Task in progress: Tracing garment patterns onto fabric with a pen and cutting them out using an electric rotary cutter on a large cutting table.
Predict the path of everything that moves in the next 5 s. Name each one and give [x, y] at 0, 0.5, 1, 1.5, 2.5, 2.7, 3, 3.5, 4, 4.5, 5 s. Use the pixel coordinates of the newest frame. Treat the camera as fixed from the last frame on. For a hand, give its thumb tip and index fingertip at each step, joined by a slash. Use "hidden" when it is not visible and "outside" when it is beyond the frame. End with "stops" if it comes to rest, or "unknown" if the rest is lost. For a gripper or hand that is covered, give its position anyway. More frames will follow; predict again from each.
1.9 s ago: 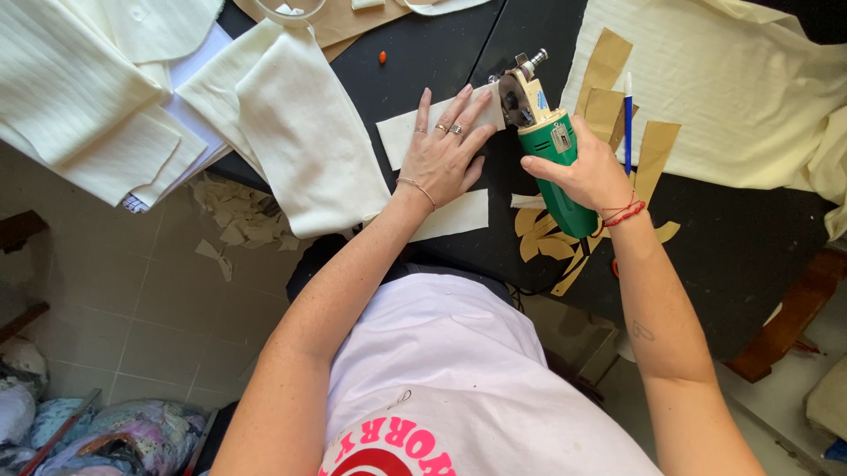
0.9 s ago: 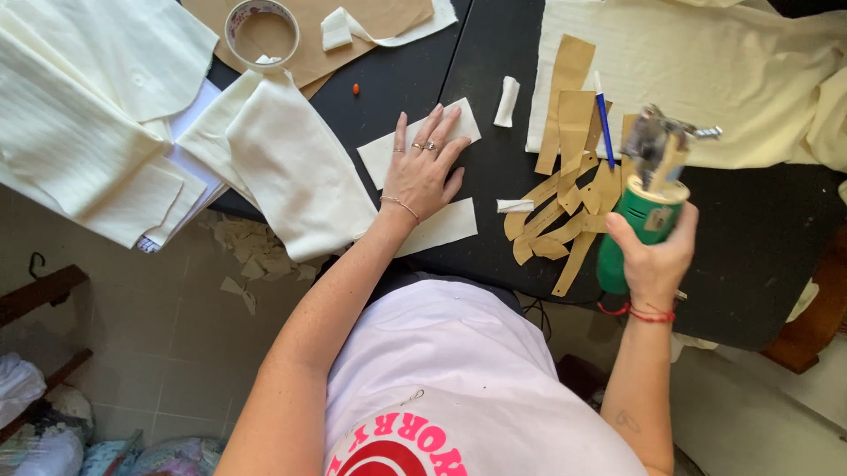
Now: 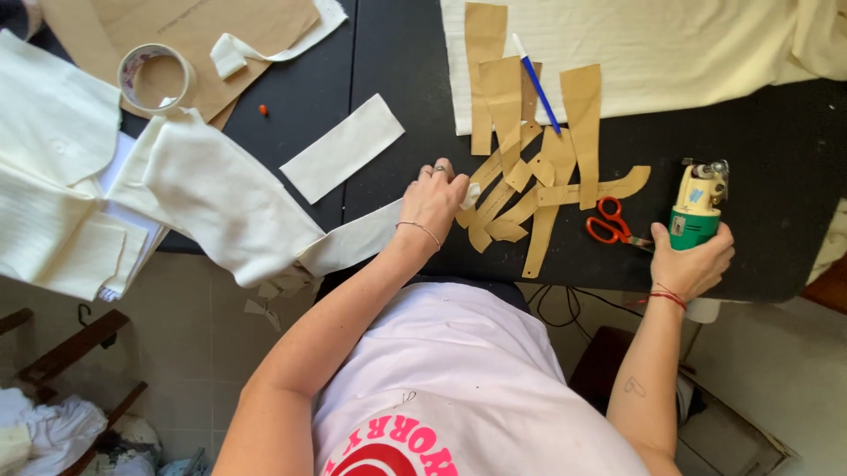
white rectangular fabric strip: [360, 239] [360, 239] [360, 239] [350, 238] [231, 249] [232, 240] [254, 242] [268, 236] [281, 239] [303, 226] [188, 185]
small white fabric scrap: [468, 196] [318, 24] [304, 72] [304, 59] hidden hidden hidden hidden hidden hidden hidden
small white fabric scrap: [471, 196] [318, 24] [306, 72] [307, 58] hidden hidden hidden hidden hidden hidden hidden
long white fabric offcut: [278, 53] [278, 53] [212, 60] [240, 78] hidden hidden hidden hidden hidden hidden hidden
folded cream fabric panel: [232, 198] [232, 198] [232, 198] [232, 198] [232, 198] [232, 198] [233, 197] [235, 186] [255, 190] [255, 223] [288, 275]
left hand: [438, 200]/[451, 193] [308, 51]/[290, 31] [303, 84]/[285, 76] [302, 79]/[295, 68] outside [56, 238]/[32, 217] [184, 189]/[140, 171] [224, 193]/[160, 167] [215, 205]/[202, 205] [250, 241]/[245, 253] [253, 307]/[263, 287]
right hand: [657, 226]/[716, 228] [580, 159]/[620, 132] [375, 191]/[378, 173] [393, 227]/[411, 222] [254, 236]/[245, 220] [255, 226]/[251, 215] [269, 228]/[268, 211] [282, 218]/[283, 202] [292, 217]/[290, 204] [310, 211]/[308, 196] [204, 170]/[189, 169]

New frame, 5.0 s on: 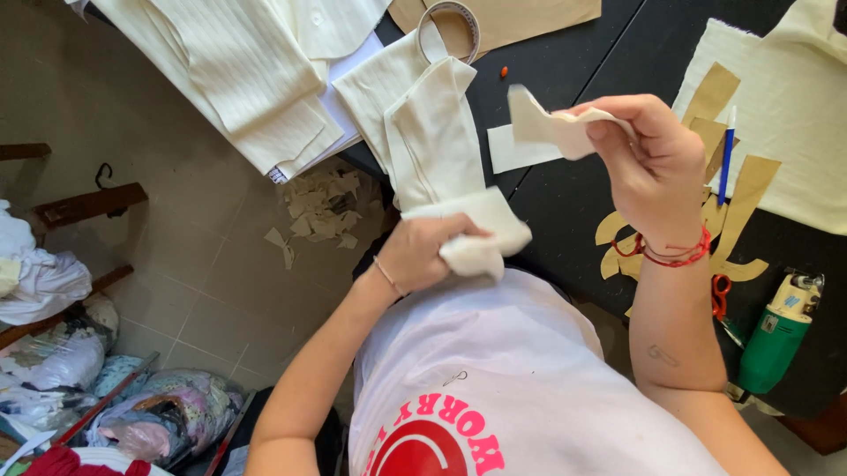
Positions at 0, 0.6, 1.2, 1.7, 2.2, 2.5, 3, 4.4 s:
white rectangular fabric strip: [519, 149] [519, 149] [565, 144] [657, 177] [656, 189] [613, 165] [570, 157] [530, 144]
white rectangular fabric strip: [556, 126] [546, 138] [570, 143] [665, 181] [663, 191] [615, 170] [563, 158] [516, 142]
folded cream fabric panel: [470, 231] [443, 175] [429, 124] [552, 69] [529, 128] stops
ribbed cream fabric panel: [245, 59] [245, 59] [245, 59] [245, 59] [245, 59] [254, 44] [423, 91] [427, 136]
ribbed cream fabric panel: hidden hidden hidden hidden hidden [311, 125] [311, 125] outside
left hand: [465, 249]/[486, 235] [410, 164]/[423, 173] [429, 162]/[417, 159] [587, 112]/[565, 96] [371, 172]/[389, 169] [275, 98]/[282, 72] [424, 150]/[440, 136] outside
right hand: [598, 121]/[584, 114] [516, 175]/[505, 172] [611, 140]/[627, 140] [705, 181]/[727, 174] [691, 187]/[708, 179] [628, 165]/[642, 146] [579, 152]/[591, 132] [537, 137]/[550, 116]

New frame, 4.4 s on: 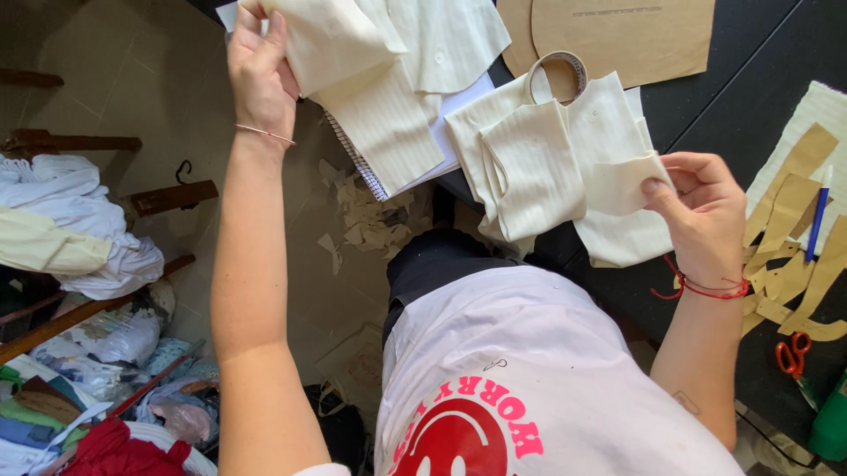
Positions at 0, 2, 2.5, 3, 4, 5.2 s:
folded cream fabric panel: [614, 148] [521, 146] [506, 147] stops
tapered brown paper pattern: [801, 156] [801, 156] [801, 156] [801, 156] [801, 156] [806, 187]
tapered brown paper pattern: [789, 212] [789, 212] [789, 212] outside outside [816, 254]
left hand: [281, 11]/[281, 14] outside unknown
right hand: [645, 181]/[660, 162] [602, 178]/[610, 168] [757, 240]/[795, 237] [838, 267]/[842, 260] outside [815, 262]/outside

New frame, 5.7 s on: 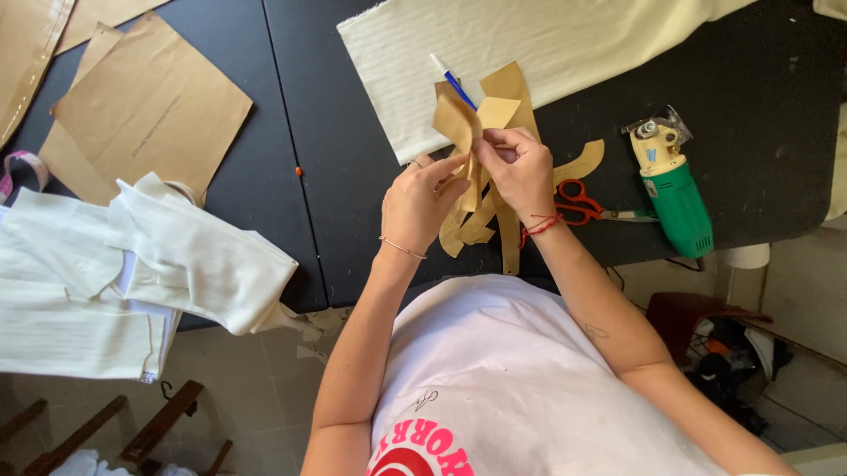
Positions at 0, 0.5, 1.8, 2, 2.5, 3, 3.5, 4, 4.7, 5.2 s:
tapered brown paper pattern: [457, 132] [555, 176] outside outside outside hidden hidden hidden hidden hidden
tapered brown paper pattern: [492, 126] [589, 194] outside outside outside hidden hidden hidden hidden hidden
tapered brown paper pattern: [512, 99] [512, 99] [512, 99] [512, 99] [512, 99] [512, 99] [527, 150] [571, 124] [369, 180] [369, 180]
curved brown paper pattern: [434, 194] [434, 194] [434, 194] [434, 194] [434, 194] [434, 194] [450, 205] [442, 214] [342, 203] [466, 157]
left hand: [463, 179]/[464, 156] [567, 225]/[564, 212] outside outside outside [648, 404]/[660, 387] [443, 248]/[427, 217] [428, 232]/[422, 233] [340, 214]/[331, 209] [482, 234]/[440, 178]
right hand: [476, 139]/[482, 135] [559, 219]/[569, 209] outside outside [737, 462]/[741, 473] [630, 354]/[636, 340] [542, 208]/[560, 189] [558, 167]/[572, 164] [431, 193]/[423, 174] [529, 250]/[520, 182]

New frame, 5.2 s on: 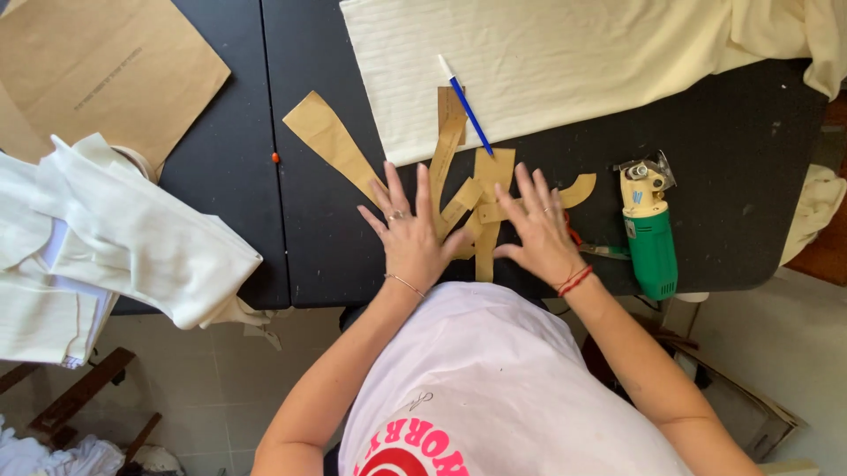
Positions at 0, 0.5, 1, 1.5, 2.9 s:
tapered brown paper pattern: [335, 148] [255, 107] [225, 119] stops
curved brown paper pattern: [458, 205] [287, 143] [142, 113] [167, 145] [167, 145]
J-shaped brown paper pattern: [569, 196] [357, 160] [254, 109] stops
long brown paper pattern with hole: [491, 212] [308, 181] [259, 165] [197, 144] [197, 144]
blue pen with white cap: [466, 106] [466, 106] [454, 85] [481, 78] outside
large cream fabric sheet: [582, 63] [582, 63] [582, 63] [582, 63] [603, 11]
left hand: [453, 228]/[419, 164] [299, 206]/[257, 150] [188, 164]/[141, 126] [429, 170]/[416, 115] outside
right hand: [497, 250]/[498, 180] [309, 217]/[299, 159] [423, 125]/[444, 96] [477, 114]/[474, 93] outside

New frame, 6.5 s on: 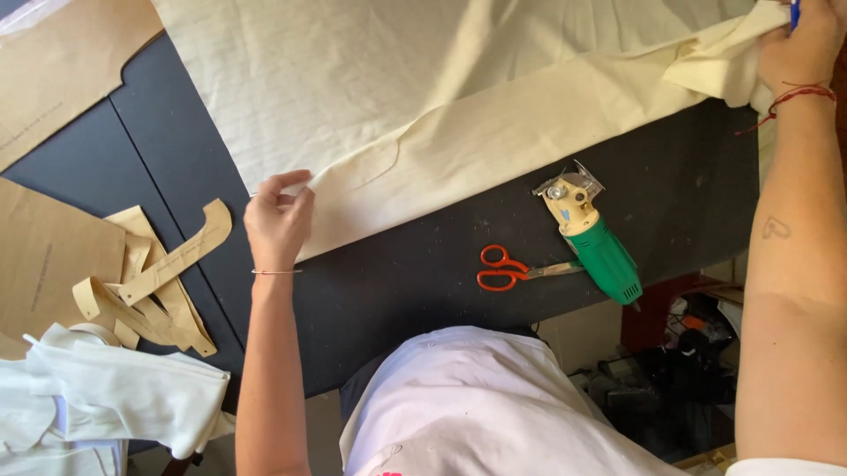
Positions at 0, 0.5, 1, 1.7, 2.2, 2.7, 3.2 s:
blue pen with white cap: [794, 13] outside outside hidden hidden [666, 43] [619, 61]
large cream fabric sheet: [476, 106] [472, 94] [448, 114] [439, 93] [446, 88] [432, 82] [447, 76]
left hand: [297, 190]/[307, 177] [215, 25]/[195, 19] [326, 121]/[298, 106] [330, 177]/[322, 175] [324, 160]/[320, 161] [430, 162]/[449, 142] [400, 137]/[375, 98]

